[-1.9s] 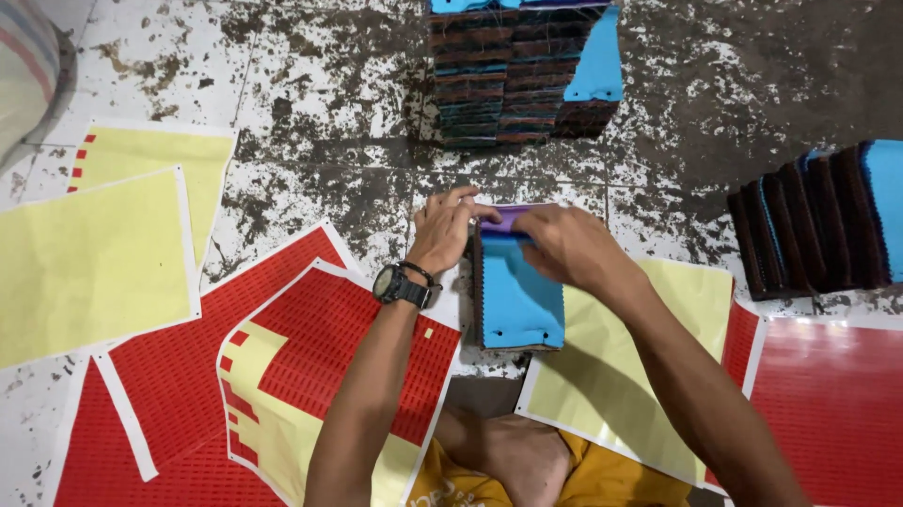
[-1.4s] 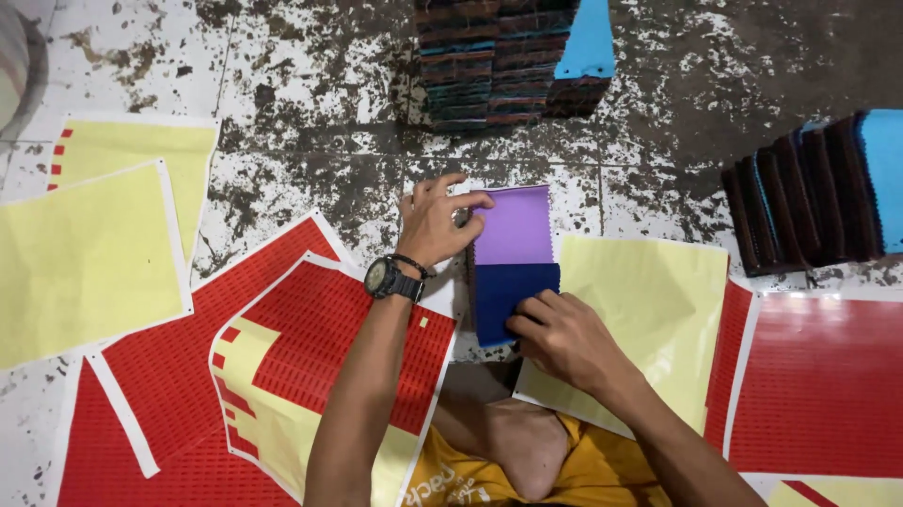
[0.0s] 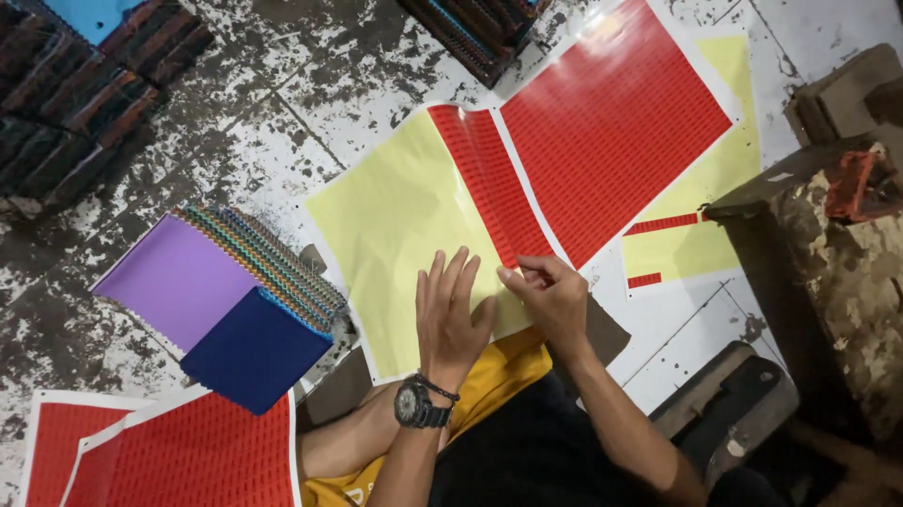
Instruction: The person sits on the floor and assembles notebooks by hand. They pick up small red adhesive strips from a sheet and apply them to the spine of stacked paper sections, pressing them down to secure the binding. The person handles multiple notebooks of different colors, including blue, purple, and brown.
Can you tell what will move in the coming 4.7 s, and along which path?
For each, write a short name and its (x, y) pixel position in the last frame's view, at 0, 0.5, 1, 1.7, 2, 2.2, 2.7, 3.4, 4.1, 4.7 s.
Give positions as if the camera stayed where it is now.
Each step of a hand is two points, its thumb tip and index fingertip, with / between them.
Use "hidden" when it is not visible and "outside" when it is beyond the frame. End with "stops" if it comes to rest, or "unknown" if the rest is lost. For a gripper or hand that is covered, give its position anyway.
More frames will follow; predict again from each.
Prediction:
small red sticker: hidden hidden (511, 267) (480, 234) (465, 240) (460, 235) (452, 233) (433, 230) (413, 228) (410, 236)
small red sticker: hidden hidden hidden (504, 269) (484, 263) (471, 247) (457, 240) (456, 219) (426, 224) (428, 233)
small red sticker: hidden hidden hidden hidden hidden (504, 251) (481, 263) (483, 243) (450, 237) (450, 243)
small red sticker: hidden hidden hidden hidden hidden hidden hidden (503, 265) (468, 255) (465, 259)
left hand: (490, 299)/(478, 259) (499, 288)/(500, 270) (511, 277)/(502, 267) (504, 276)/(478, 236) (490, 278)/(462, 242) (488, 278)/(454, 239) (484, 273)/(447, 234) (498, 269)/(451, 222) (418, 254)/(410, 225) (401, 264)/(408, 234)
right hand: (498, 274)/(518, 259) (501, 267)/(524, 254) (510, 272)/(515, 265) (511, 276)/(505, 259) (493, 258)/(509, 248) (497, 262)/(507, 250) (492, 252)/(508, 238) (505, 259)/(503, 253) (481, 269)/(493, 256) (492, 232)/(507, 225)

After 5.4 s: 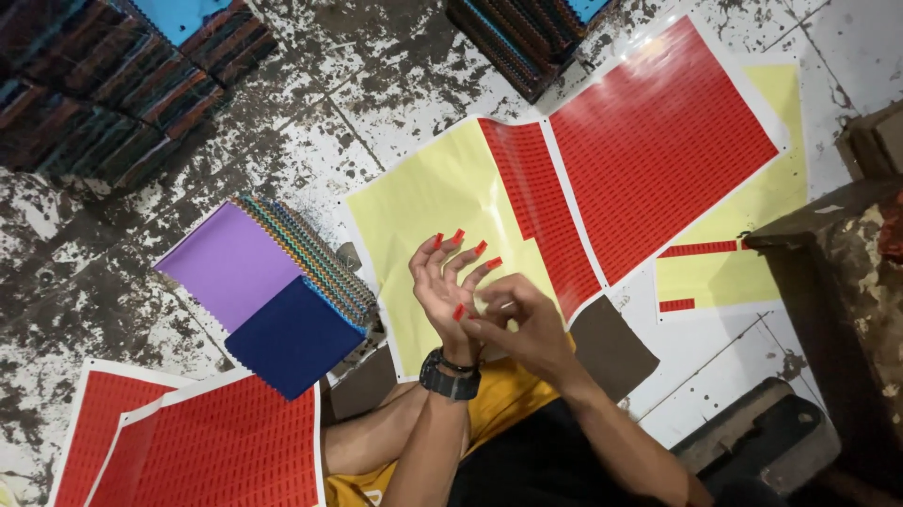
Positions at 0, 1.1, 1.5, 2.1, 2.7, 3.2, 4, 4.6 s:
small red sticker: (437, 241) (382, 238) (199, 305) hidden hidden hidden hidden hidden
small red sticker: (459, 237) (403, 230) (192, 288) hidden hidden hidden hidden hidden
small red sticker: (480, 248) (431, 240) (219, 289) hidden hidden hidden (182, 269) (190, 253)
small red sticker: (494, 263) (448, 251) (255, 303) (167, 271) (191, 255) (195, 250) hidden hidden
small red sticker: (459, 313) (408, 313) hidden hidden hidden hidden hidden hidden
small red sticker: hidden (421, 325) (252, 397) hidden hidden hidden hidden hidden
left hand: (419, 269)/(434, 240) (364, 267)/(381, 233) (164, 346)/(197, 301) (130, 326)/(98, 289) (186, 296)/(186, 270) (179, 300)/(168, 265) (180, 304)/(141, 266) (169, 292)/(189, 263)
right hand: (463, 323)/(478, 287) (421, 347)/(432, 331) (293, 302)/(294, 286) (171, 274)/(168, 270) (197, 262)/(197, 259) (218, 241)/(206, 242) (200, 263)/(197, 263) (210, 256)/(215, 255)

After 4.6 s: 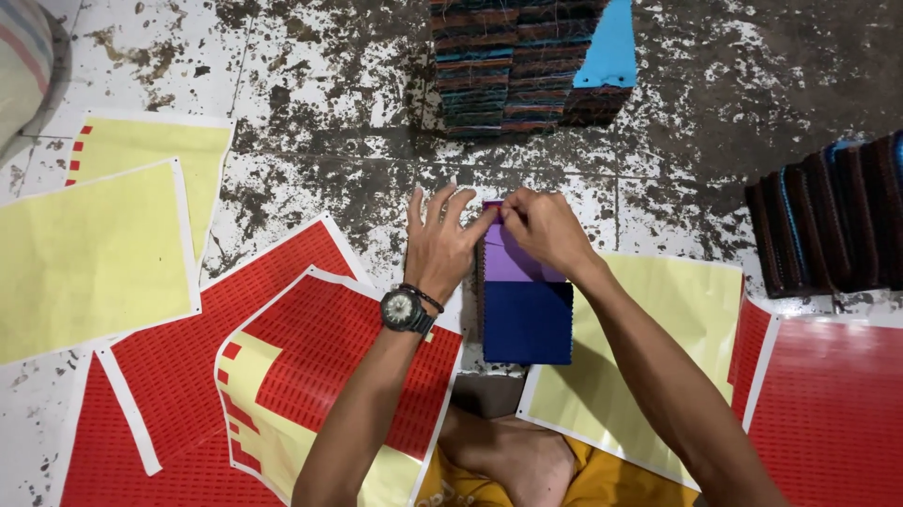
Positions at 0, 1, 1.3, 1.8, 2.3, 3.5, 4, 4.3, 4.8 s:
small red sticker: hidden hidden hidden hidden (460, 208) (496, 208) (495, 206) hidden hidden
small red sticker: hidden hidden hidden hidden hidden hidden hidden (447, 245) (492, 240)
small red sticker: hidden hidden hidden hidden (446, 274) hidden hidden (436, 268) (478, 264)
left hand: (461, 220)/(489, 213) (462, 229)/(473, 181) (447, 224)/(472, 210) (463, 220)/(491, 211) (448, 215)/(454, 186) (461, 217)/(489, 212) (461, 221)/(488, 211) (449, 218)/(458, 188) (503, 181)/(514, 173)
right hand: (508, 219)/(507, 220) (499, 229)/(494, 222) (502, 220)/(498, 220) (505, 222)/(505, 214) (512, 205)/(525, 217) (507, 216)/(502, 214) (520, 205)/(525, 210) (524, 245)/(524, 244) (497, 243)/(490, 242)

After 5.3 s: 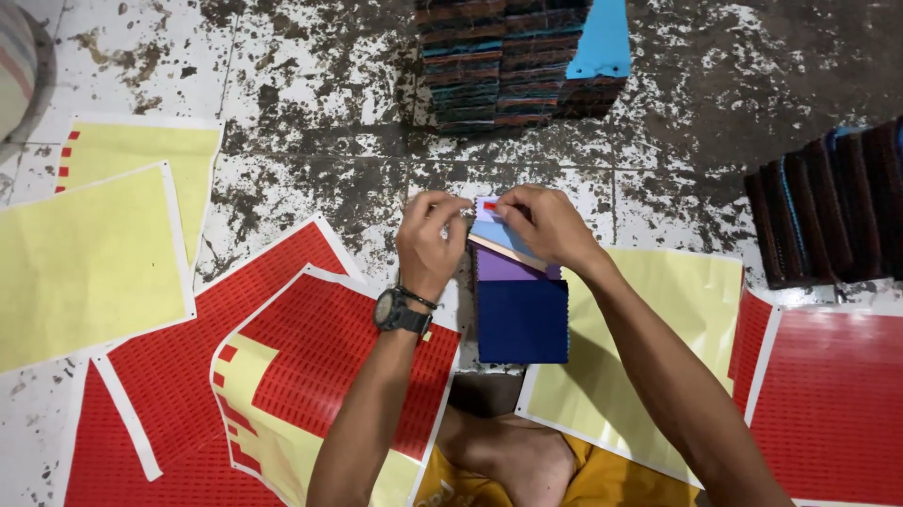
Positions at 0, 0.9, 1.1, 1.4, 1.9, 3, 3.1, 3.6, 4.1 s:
small red sticker: hidden hidden (448, 251) (478, 248) (489, 203) (489, 211) hidden hidden hidden
small red sticker: hidden hidden (441, 264) (470, 258) hidden hidden hidden (473, 248) (489, 208)
left hand: (450, 209)/(470, 204) (446, 215)/(466, 194) (448, 195)/(459, 176) (477, 179)/(497, 169) (447, 206)/(461, 203) (458, 218)/(478, 208) (445, 209)/(461, 188) (456, 170)/(469, 162) (445, 213)/(463, 205)
right hand: (500, 211)/(495, 212) (508, 197)/(520, 208) (510, 265)/(512, 254) (486, 251)/(481, 248) (498, 212)/(496, 209) (512, 205)/(521, 215) (515, 232)/(522, 233) (483, 250)/(477, 245) (503, 217)/(497, 212)

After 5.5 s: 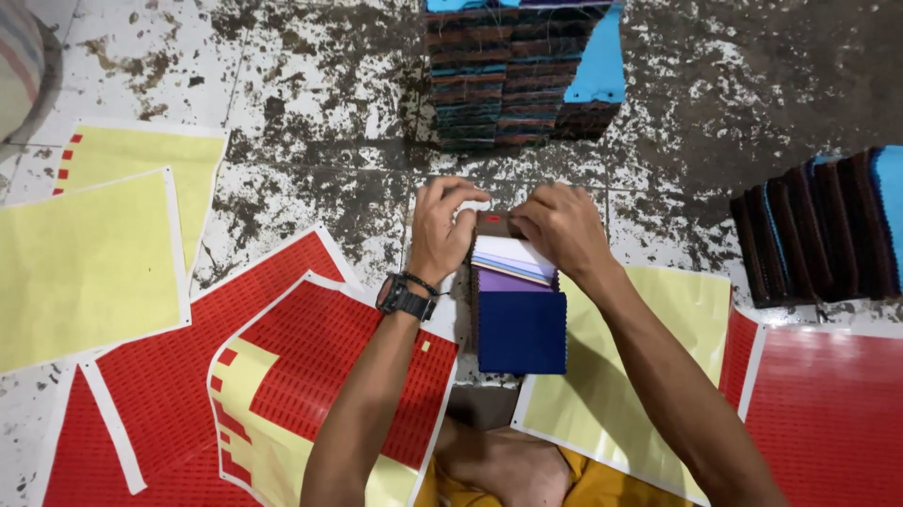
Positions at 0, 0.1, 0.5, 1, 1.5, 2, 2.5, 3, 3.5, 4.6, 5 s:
left hand: (463, 214)/(486, 202) (462, 214)/(486, 203) (473, 210)/(498, 224) (467, 198)/(485, 201) (488, 235)/(499, 228) (485, 236)/(497, 228) (712, 415)/(735, 395) (699, 436)/(710, 394) (708, 413)/(711, 394) (690, 405)/(695, 373) (687, 401)/(689, 370)
right hand: (518, 217)/(520, 217) (517, 215)/(521, 217) (513, 290)/(499, 247) (524, 245)/(513, 226) (532, 363)/(520, 350) (513, 381)/(513, 343) (739, 408)/(742, 397) (705, 402)/(718, 404) (730, 406)/(724, 408) (706, 395)/(719, 398) (710, 392)/(722, 397)

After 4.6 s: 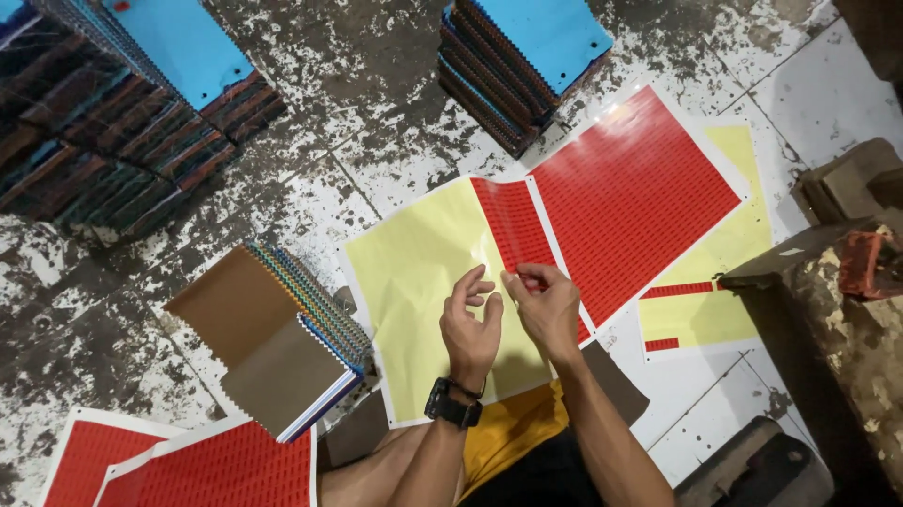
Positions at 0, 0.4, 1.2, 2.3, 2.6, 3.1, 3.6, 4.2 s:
small red sticker: hidden hidden hidden (450, 237) (441, 240) (422, 247) (408, 249) (414, 250)
small red sticker: hidden (512, 271) (483, 269) (456, 244) (445, 248) (434, 254) stops
small red sticker: hidden hidden hidden (480, 263) (469, 265) (458, 266) (446, 264) (449, 263)
small red sticker: hidden hidden hidden (499, 281) (487, 281) (474, 281) (459, 281) (464, 277)
left hand: (495, 299)/(482, 271) (492, 297)/(478, 270) (493, 288)/(462, 252) (504, 286)/(449, 241) (489, 285)/(440, 246) (436, 275)/(423, 252) (408, 278)/(407, 253) (409, 274)/(413, 252)
right hand: (504, 280)/(519, 270) (501, 277)/(515, 272) (503, 273)/(513, 264) (510, 296)/(498, 278) (505, 255)/(517, 250) (497, 264)/(505, 265) (505, 247)/(517, 243) (488, 273)/(495, 269)

